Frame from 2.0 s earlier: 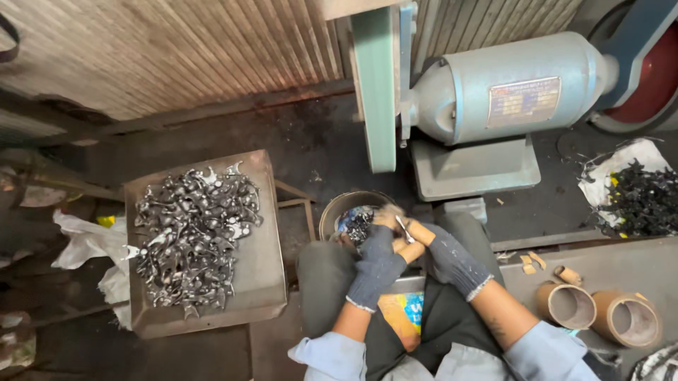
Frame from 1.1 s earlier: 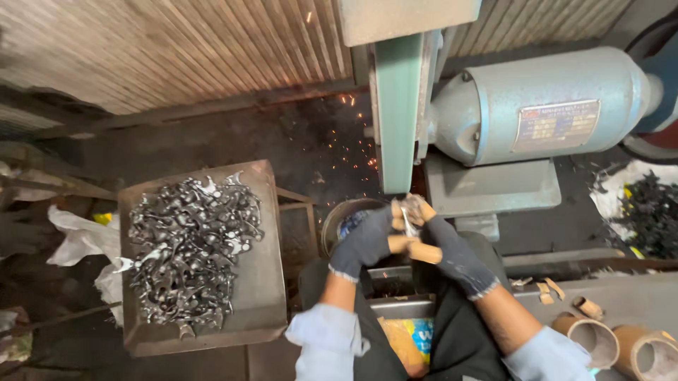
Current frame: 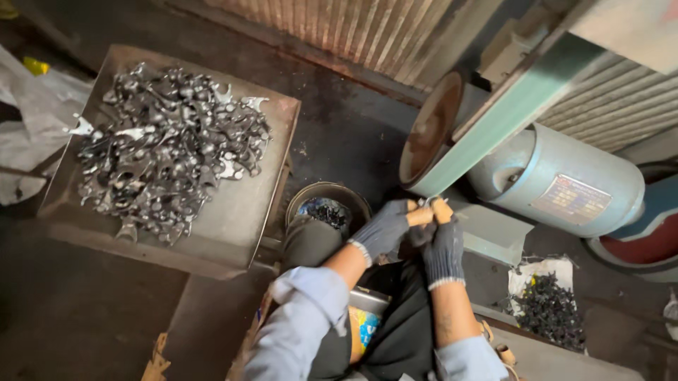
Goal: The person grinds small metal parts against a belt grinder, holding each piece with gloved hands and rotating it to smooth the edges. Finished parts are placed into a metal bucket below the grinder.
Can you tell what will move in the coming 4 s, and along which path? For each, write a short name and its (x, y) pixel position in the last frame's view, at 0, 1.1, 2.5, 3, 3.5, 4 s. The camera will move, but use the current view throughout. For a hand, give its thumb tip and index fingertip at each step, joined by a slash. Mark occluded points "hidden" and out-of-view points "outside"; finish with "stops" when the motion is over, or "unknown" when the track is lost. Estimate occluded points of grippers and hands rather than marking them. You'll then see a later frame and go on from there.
small forked metal part: hidden (390, 250) (411, 201) (404, 217) (402, 200) (403, 208)
left hand: (428, 214)/(431, 221) (391, 256)/(382, 221) (411, 207)/(414, 206) (392, 229)/(392, 218) (395, 218)/(396, 208) (401, 215)/(400, 214)
right hand: (442, 209)/(433, 208) (399, 237)/(391, 226) (420, 205)/(411, 204) (405, 223)/(417, 209) (407, 206)/(404, 210) (409, 213)/(399, 206)

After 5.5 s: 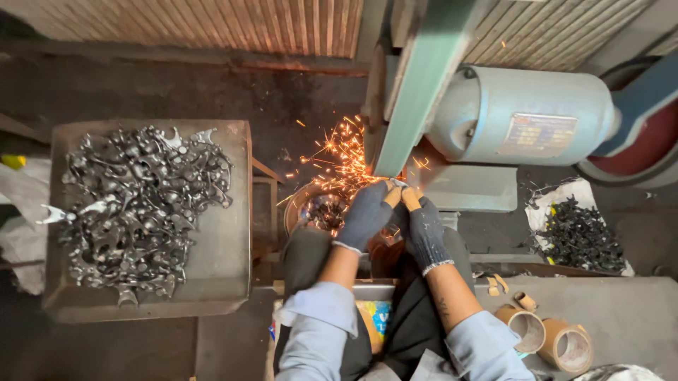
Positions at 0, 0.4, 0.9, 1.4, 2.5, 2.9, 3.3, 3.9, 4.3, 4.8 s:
small forked metal part: (396, 184) (388, 217) (376, 187) (383, 228) (384, 190) (373, 183) (405, 195) (394, 236) (375, 190) (380, 206)
left hand: (399, 189)/(394, 188) (384, 232)/(391, 201) (381, 196)/(384, 191) (391, 254)/(373, 211) (381, 197)/(385, 199) (368, 186)/(368, 184) (395, 203)/(391, 199) (404, 261)/(401, 228) (368, 189)/(378, 190) (387, 239)/(385, 205)
right hand: (408, 192)/(399, 192) (394, 232)/(397, 210) (370, 198)/(370, 196) (383, 240)/(373, 225) (391, 196)/(383, 199) (379, 186)/(370, 190) (409, 209)/(418, 185) (394, 244)/(380, 238) (369, 203)/(372, 197) (385, 213)/(370, 206)

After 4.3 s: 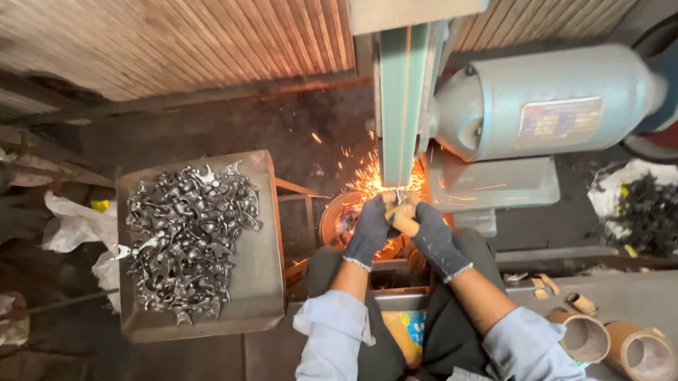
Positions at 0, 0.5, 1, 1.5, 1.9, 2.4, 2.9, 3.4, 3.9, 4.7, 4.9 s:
small forked metal part: (398, 197) (401, 214) (400, 191) (424, 184) hidden hidden hidden hidden hidden hidden hidden
small forked metal part: hidden hidden hidden hidden hidden (378, 234) (388, 190) (408, 189) (413, 200) (406, 187) (396, 189)
left hand: (391, 197)/(401, 197) (414, 246)/(408, 211) (406, 208)/(404, 212) (426, 202)/(420, 203) (245, 199)/(246, 197) (380, 249)/(375, 240) (393, 191)/(387, 193) (405, 195)/(407, 192) (418, 215)/(413, 201) (406, 208)/(402, 200) (398, 198)/(391, 194)
right hand: (393, 212)/(397, 204) (405, 221)/(390, 215) (403, 191)/(398, 200) (422, 184)/(422, 177) (372, 263)/(373, 238) (388, 246)/(386, 229) (396, 184)/(382, 188) (413, 195)/(409, 191) (422, 200)/(426, 177) (410, 188)/(408, 196) (410, 182)/(397, 185)

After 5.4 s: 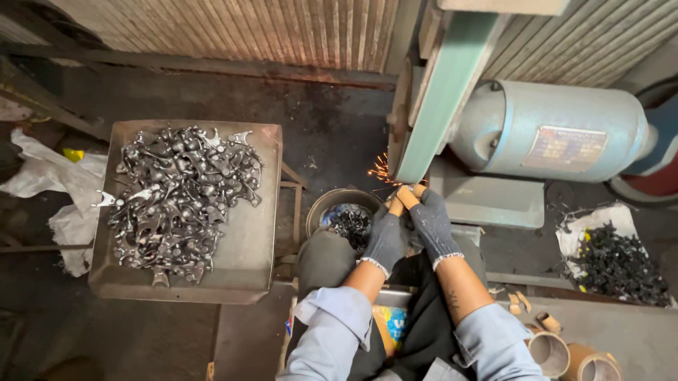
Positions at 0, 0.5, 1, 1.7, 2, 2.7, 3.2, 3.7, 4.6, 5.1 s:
small forked metal part: (404, 187) (402, 191) (421, 192) (412, 275) (407, 264) (381, 265) (411, 251) (404, 199) (414, 237) (399, 193)
left hand: (397, 197)/(408, 197) (399, 195)/(399, 193) (421, 197)/(415, 198) (402, 292)/(401, 280) (398, 272)/(400, 269) (394, 281)/(398, 272) (404, 274)/(409, 245) (405, 207)/(411, 201) (397, 246)/(404, 218) (402, 196)/(409, 195)
right hand: (402, 189)/(397, 196) (409, 191)/(400, 195) (432, 195)/(421, 197) outside outside (438, 333)/(437, 279) (407, 271)/(406, 260) (394, 219)/(395, 197) (411, 258)/(406, 262) (394, 205)/(393, 198)

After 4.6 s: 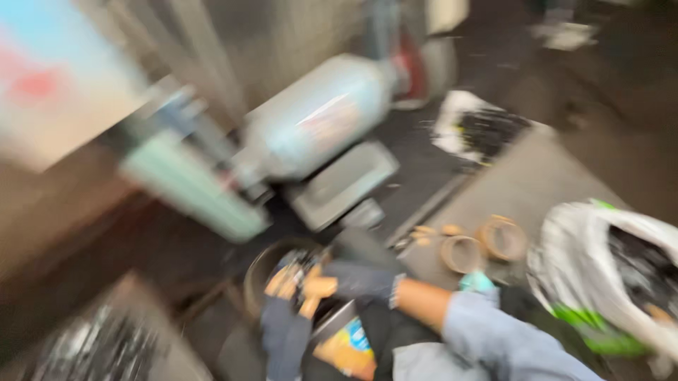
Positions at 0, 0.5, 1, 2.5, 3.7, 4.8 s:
small forked metal part: (304, 270) (277, 239) (277, 252) hidden hidden hidden
left hand: (301, 286)/(285, 261) (280, 240)/(286, 234) (303, 264)/(286, 249) (183, 346)/(158, 350) outside outside
right hand: (310, 292)/(313, 295) (279, 252)/(277, 246) (282, 255)/(273, 253) (276, 322)/(268, 308) (264, 331)/(255, 315) (325, 346)/(313, 323)

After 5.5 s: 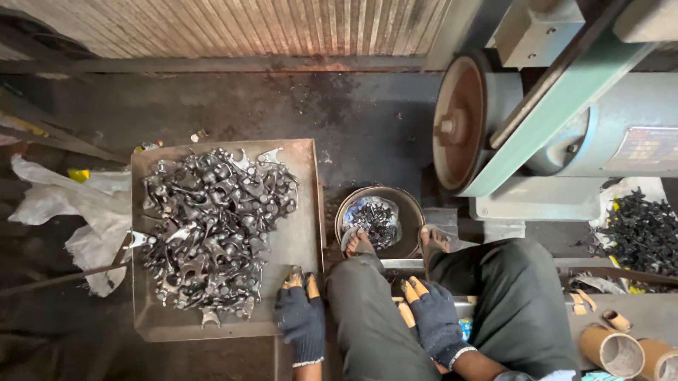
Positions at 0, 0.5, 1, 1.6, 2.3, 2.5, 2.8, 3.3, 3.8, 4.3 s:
small forked metal part: (295, 272) (295, 276) (295, 272) (367, 252) (430, 194) (440, 195) (451, 195) (464, 216) (439, 191) (440, 192)
left hand: (311, 279)/(294, 284) (311, 280)/(294, 276) (309, 276)/(292, 274) (367, 260)/(361, 246) (438, 198)/(429, 198) (441, 209)/(442, 202) (449, 203)/(446, 199) (465, 233)/(452, 210) (435, 206)/(430, 201) (443, 206)/(432, 199)
right hand: (404, 306)/(405, 282) (404, 311)/(407, 286) (401, 303)/(405, 280) (415, 275)/(412, 255) (443, 187)/(426, 189) (447, 204)/(435, 207) (463, 198)/(451, 197) (478, 219)/(481, 195) (443, 192)/(434, 200) (459, 193)/(441, 192)

